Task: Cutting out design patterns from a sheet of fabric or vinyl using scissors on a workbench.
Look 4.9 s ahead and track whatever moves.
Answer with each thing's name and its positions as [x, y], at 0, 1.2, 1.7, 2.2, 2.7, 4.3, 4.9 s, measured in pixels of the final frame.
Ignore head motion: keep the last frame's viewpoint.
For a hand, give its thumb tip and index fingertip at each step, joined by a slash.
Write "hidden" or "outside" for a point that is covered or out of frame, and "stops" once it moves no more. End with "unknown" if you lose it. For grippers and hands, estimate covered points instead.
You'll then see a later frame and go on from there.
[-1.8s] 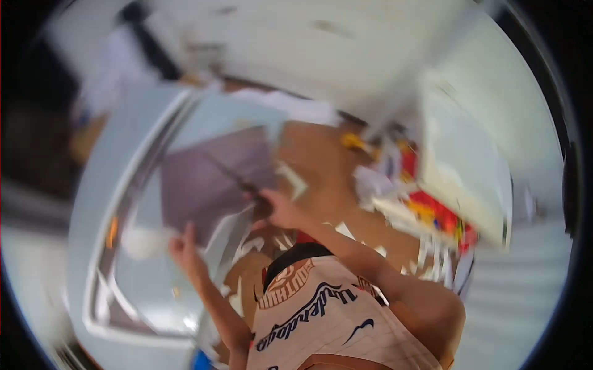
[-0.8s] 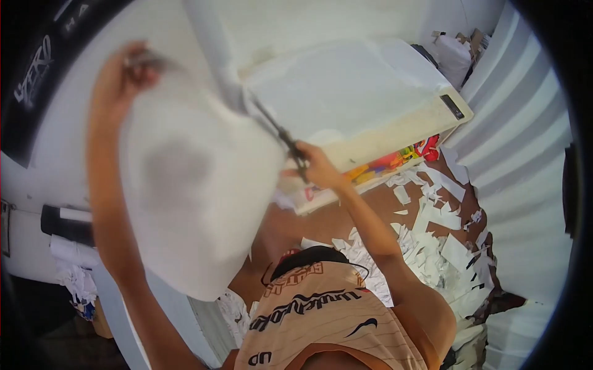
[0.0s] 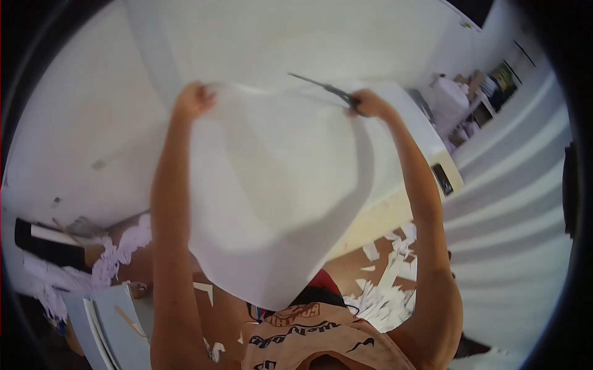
black scissors: [334, 90] [309, 78] [363, 139] [357, 154] [383, 214] hidden outside
cut-out brown shirt panel with white back: [278, 190] [295, 150] [303, 154] [317, 160] [312, 187] hidden hidden
left hand: [200, 81]/[199, 88] [267, 187]/[243, 189] [243, 191]/[229, 193] [246, 203]/[231, 200] [275, 231]/[255, 223] outside outside
right hand: [353, 110]/[353, 107] [322, 88]/[322, 85] [364, 157]/[374, 147] [362, 172]/[370, 166] [376, 237]/[385, 232] [173, 348]/[172, 340] outside

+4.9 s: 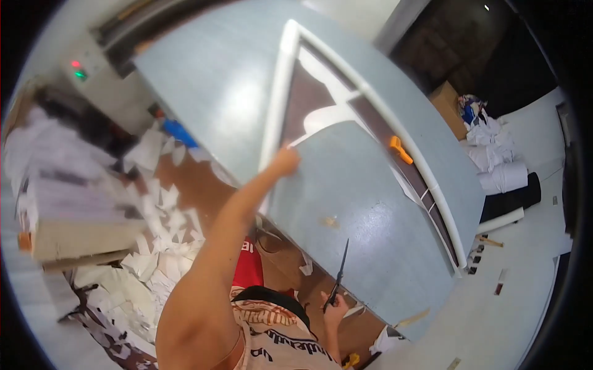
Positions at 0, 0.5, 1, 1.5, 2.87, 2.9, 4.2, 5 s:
black scissors: [339, 276] [326, 199] [350, 147] [339, 161] [218, 187] [212, 193] [171, 199] [169, 198]
large curled white sheet printed with brown patterns: [308, 100] [289, 69] [301, 54] [274, 80] [205, 91] [205, 91] [182, 118] [180, 122]
left hand: [295, 165]/[296, 161] [241, 100]/[243, 89] [246, 128]/[238, 115] [199, 148]/[177, 133] [184, 187]/[185, 192] stops
right hand: [326, 294]/[328, 298] [315, 209]/[317, 217] [349, 154]/[347, 162] [336, 165]/[333, 174] [212, 185]/[203, 199] [206, 192]/[197, 204] [158, 205]/[152, 208] [157, 202]/[152, 209]

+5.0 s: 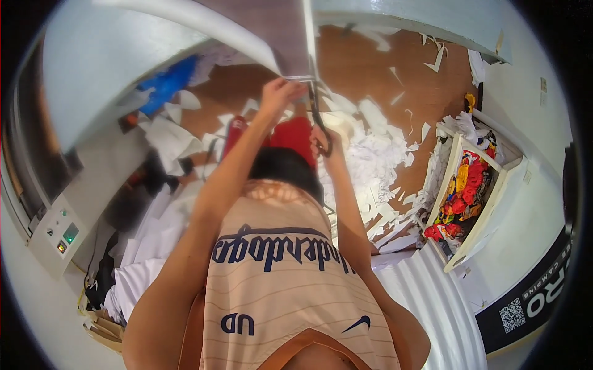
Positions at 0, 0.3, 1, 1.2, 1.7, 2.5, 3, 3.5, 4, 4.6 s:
black scissors: [315, 106] [314, 105] [317, 74] [318, 61] [316, 31] outside outside outside outside outside
large curled white sheet printed with brown patterns: [259, 11] [257, 9] outside outside outside outside outside outside outside outside
right hand: [315, 126]/[314, 139] [311, 126]/[311, 135] [314, 91]/[313, 99] [313, 79]/[311, 86] [308, 39]/[315, 55] outside outside outside outside outside

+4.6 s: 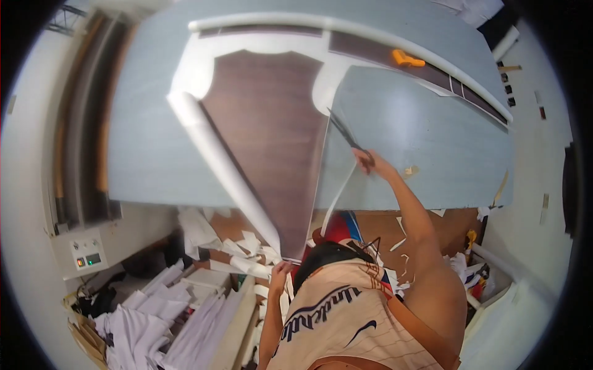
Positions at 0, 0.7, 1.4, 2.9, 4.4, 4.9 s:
black scissors: [348, 137] [340, 121] [331, 114] [311, 96] [332, 83] [322, 92]
large curled white sheet printed with brown patterns: [262, 116] [263, 112] [265, 114] [255, 110] [269, 111] [274, 140]
left hand: [289, 262]/[293, 265] [291, 255]/[295, 257] [296, 258]/[300, 261] [296, 260]/[300, 262] [294, 264]/[297, 263] [285, 244]/[257, 230]
right hand: [354, 150]/[362, 161] [344, 138]/[356, 142] [330, 126]/[340, 135] [306, 101]/[309, 114] [321, 93]/[324, 108] [319, 96]/[326, 105]

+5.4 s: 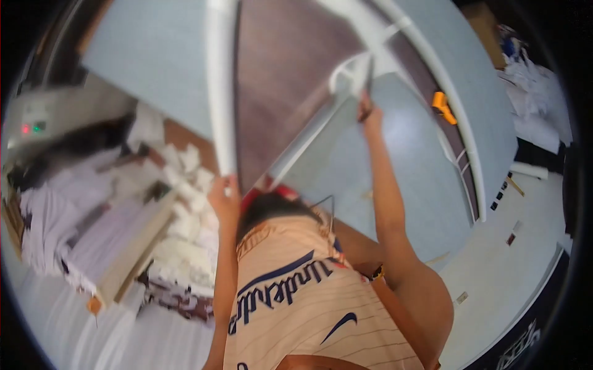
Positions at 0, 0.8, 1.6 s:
black scissors: [368, 83] [396, 72] [396, 70]
large curled white sheet printed with brown patterns: [287, 67] [311, 42] [307, 38]
left hand: [234, 176]/[233, 178] [290, 148]/[286, 128] [285, 137]/[283, 135]
right hand: [364, 94]/[364, 108] [406, 94]/[408, 107] [411, 89]/[412, 103]

